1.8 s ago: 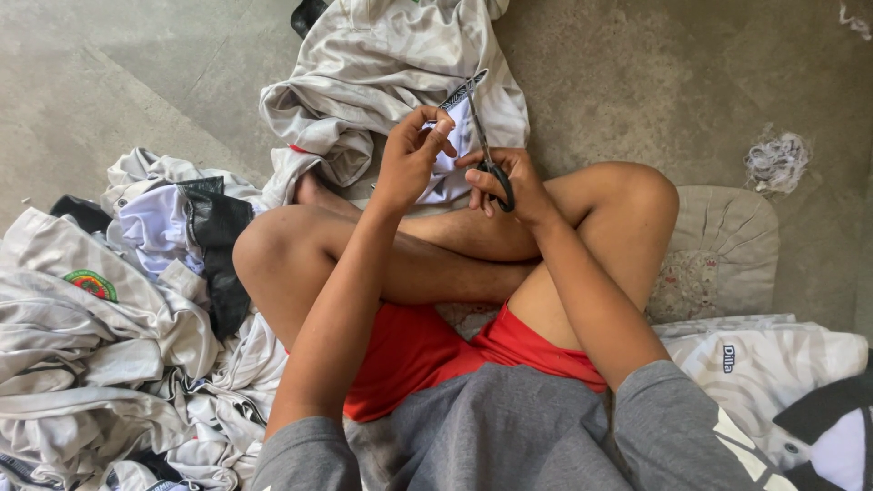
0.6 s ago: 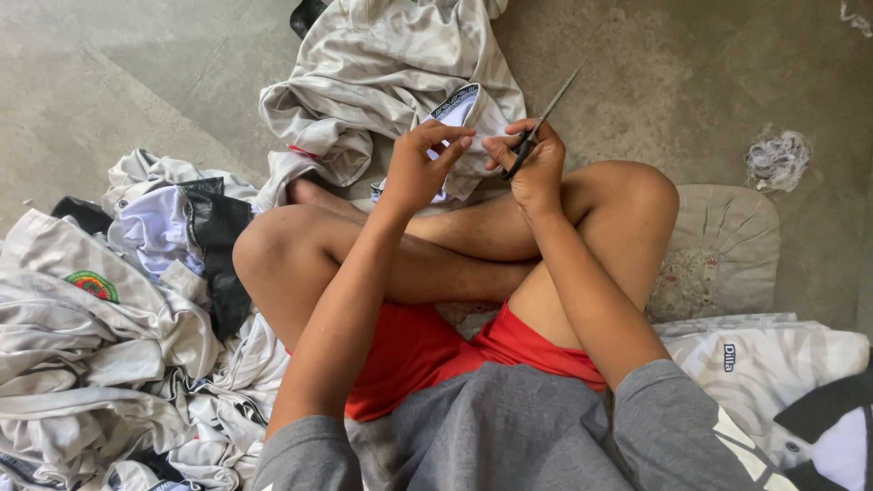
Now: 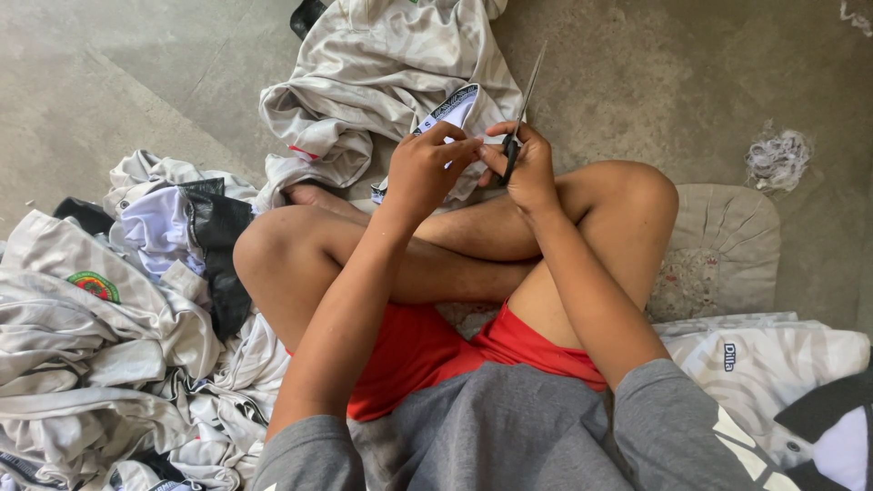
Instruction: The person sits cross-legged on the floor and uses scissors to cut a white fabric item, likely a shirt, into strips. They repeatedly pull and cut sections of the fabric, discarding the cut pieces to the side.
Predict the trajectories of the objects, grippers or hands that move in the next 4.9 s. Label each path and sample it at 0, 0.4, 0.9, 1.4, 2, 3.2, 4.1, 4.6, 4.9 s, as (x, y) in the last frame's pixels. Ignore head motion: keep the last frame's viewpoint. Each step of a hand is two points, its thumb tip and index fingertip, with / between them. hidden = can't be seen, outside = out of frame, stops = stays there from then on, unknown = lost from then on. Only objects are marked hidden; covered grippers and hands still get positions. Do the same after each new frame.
black-handled scissors: (516, 132) (521, 133) (519, 144) (509, 149) (495, 154) (515, 138) (520, 129) stops
thin white fabric strip: (488, 140) (465, 144) (466, 149) (466, 151) hidden hidden (470, 136) (471, 145) (466, 143)
left hand: (472, 151)/(477, 145) (456, 126)/(464, 129) (468, 145)/(475, 148) (466, 146)/(474, 150) (461, 142)/(479, 157) (451, 142)/(444, 134) (459, 138)/(459, 134) (474, 161)/(474, 143) (465, 140)/(468, 143)

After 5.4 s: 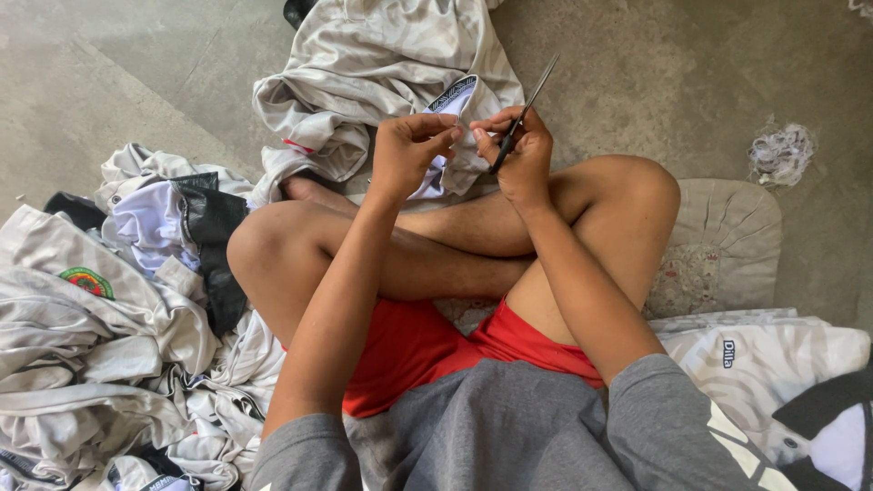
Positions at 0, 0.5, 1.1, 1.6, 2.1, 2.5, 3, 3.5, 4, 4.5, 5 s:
black-handled scissors: (517, 124) (513, 124) (511, 124) (510, 124) (509, 125) (503, 127) (499, 133) (489, 141) (489, 139) (499, 131) (492, 132)
thin white fabric strip: (465, 128) (462, 128) (467, 135) (464, 137) (462, 130) (459, 132) (458, 136) (456, 139) (458, 139) (458, 145) (455, 134)
left hand: (458, 133)/(456, 119) (460, 134)/(451, 122) (447, 123)/(447, 109) (439, 109)/(446, 103) (456, 118)/(463, 140) (459, 132)/(459, 134) (458, 129)/(468, 150) (449, 114)/(473, 152) (445, 114)/(474, 157) (456, 132)/(467, 150) (451, 125)/(464, 139)
right hand: (473, 130)/(492, 120) (471, 133)/(488, 122) (469, 134)/(486, 125) (470, 134)/(486, 125) (470, 132)/(488, 124) (466, 137)/(481, 125) (456, 139)/(474, 128) (460, 139)/(470, 132) (457, 138)/(469, 129) (457, 139)/(483, 123) (458, 136)/(473, 126)

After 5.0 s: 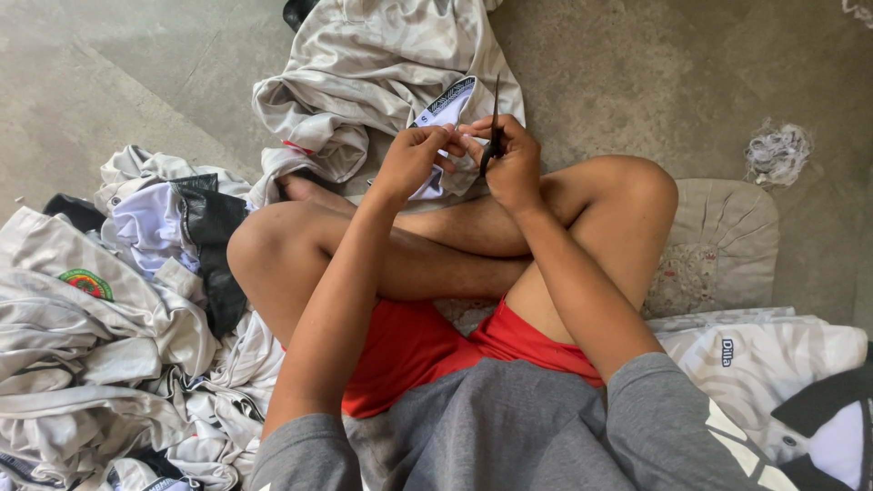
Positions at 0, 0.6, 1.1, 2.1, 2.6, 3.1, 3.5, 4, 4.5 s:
black-handled scissors: (494, 132) (573, 104) outside (598, 67) (509, 107) (513, 102) (549, 90) (574, 86) (495, 148)
white shirt with round badge: (390, 79) (393, 65) (393, 65) (393, 65) (404, 67) stops
thin white fabric strip: (457, 135) (521, 126) hidden hidden hidden hidden hidden hidden hidden
left hand: (453, 126)/(466, 140) (529, 130)/(530, 107) (800, 201)/(861, 149) (425, 112)/(418, 113) (458, 145)/(457, 148) (460, 128)/(466, 127) (471, 145)/(466, 163) (477, 159)/(466, 172) (446, 112)/(444, 103)
right hand: (460, 137)/(475, 126) (534, 110)/(554, 96) (866, 161)/outside (562, 62)/(583, 40) (485, 126)/(493, 108) (487, 118)/(496, 103) (514, 95)/(530, 84) (543, 84)/(561, 75) (446, 160)/(466, 135)

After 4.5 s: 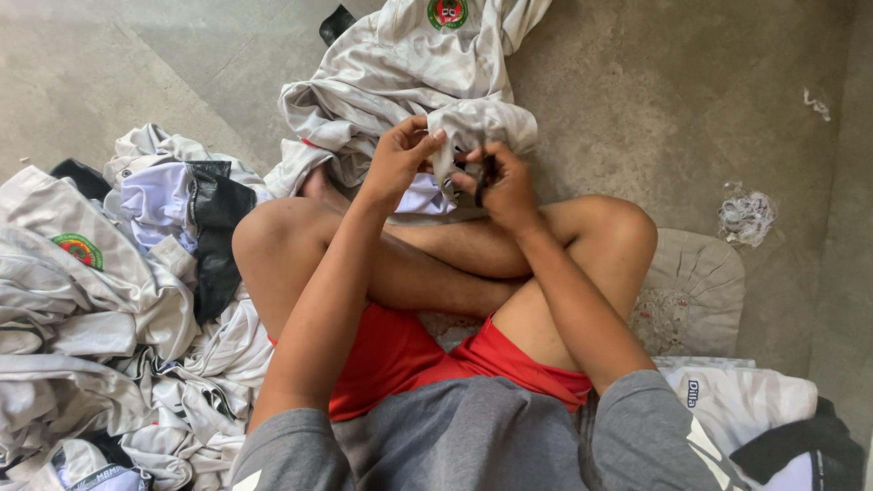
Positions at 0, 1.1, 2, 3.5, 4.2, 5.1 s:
black-handled scissors: (488, 172) (497, 153) (558, 131) (615, 133) (649, 132) (488, 157)
white shirt with round badge: (415, 95) (413, 97) (416, 97) (432, 103) (436, 101) (432, 92)
left hand: (449, 133)/(448, 125) (449, 164)/(453, 157) (439, 172)/(445, 167) (425, 185)/(431, 172) (431, 158)/(435, 158) (468, 170)/(448, 163)
right hand: (443, 176)/(464, 156) (466, 158)/(482, 146) (526, 123)/(545, 118) (589, 113)/(610, 117) (632, 110)/(648, 122) (461, 161)/(481, 161)

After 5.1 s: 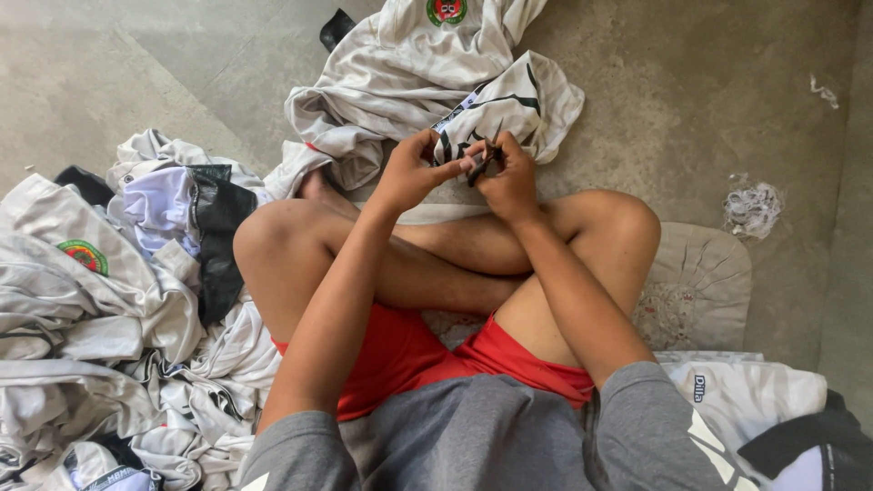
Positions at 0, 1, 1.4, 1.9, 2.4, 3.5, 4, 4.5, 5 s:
black-handled scissors: (487, 154) (501, 153) (536, 137) (548, 134) (504, 157) (486, 152) (539, 128) (470, 210) (452, 212)
left hand: (467, 168)/(446, 161) (456, 170)/(441, 153) (443, 157)/(445, 143) (458, 173)/(466, 158) (406, 127)/(407, 127) (450, 167)/(442, 155) (448, 168)/(445, 169) (430, 148)/(420, 146) (440, 175)/(447, 154)
right hand: (459, 159)/(479, 158) (473, 151)/(495, 152) (508, 128)/(532, 132) (520, 123)/(547, 126) (480, 162)/(498, 143) (456, 181)/(474, 157) (509, 146)/(518, 126) (444, 223)/(443, 199) (454, 240)/(447, 223)

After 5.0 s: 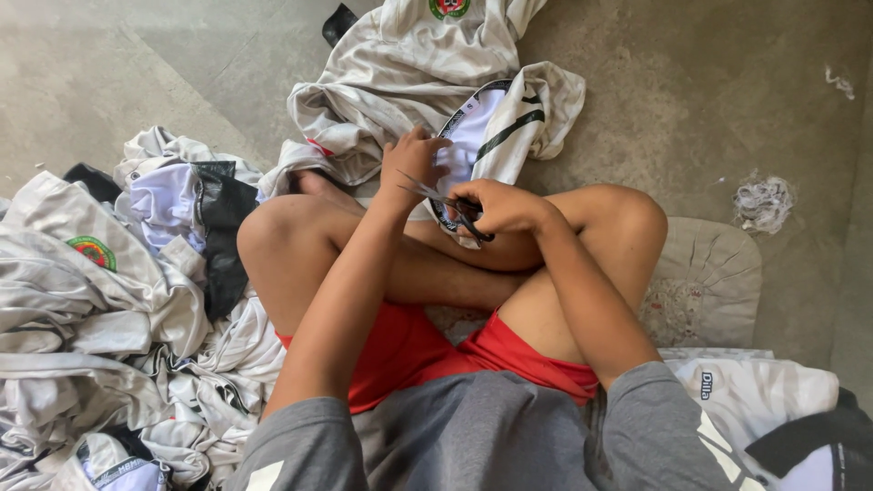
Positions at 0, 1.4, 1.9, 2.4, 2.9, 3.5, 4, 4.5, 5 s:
black-handled scissors: (454, 206) (491, 136) (489, 136) (483, 141) (399, 128) (450, 118) (472, 139) (466, 147) (503, 139)
white shirt with round badge: (439, 98) (434, 92) (434, 92) (434, 92) (434, 92) (425, 81) (423, 86) (428, 87) (432, 90)
left hand: (443, 169)/(450, 148) (450, 149)/(447, 147) (447, 156)/(464, 142) (444, 152)/(458, 143) (291, 102)/(247, 92) (411, 133)/(411, 135) (429, 151)/(421, 149) (438, 149)/(431, 144) (424, 134)/(436, 127)
right hand: (456, 234)/(449, 217) (469, 150)/(480, 142) (465, 157)/(476, 144) (457, 160)/(469, 145) (377, 147)/(388, 139) (426, 130)/(443, 127) (442, 154)/(462, 148) (436, 154)/(459, 153) (478, 133)/(501, 132)

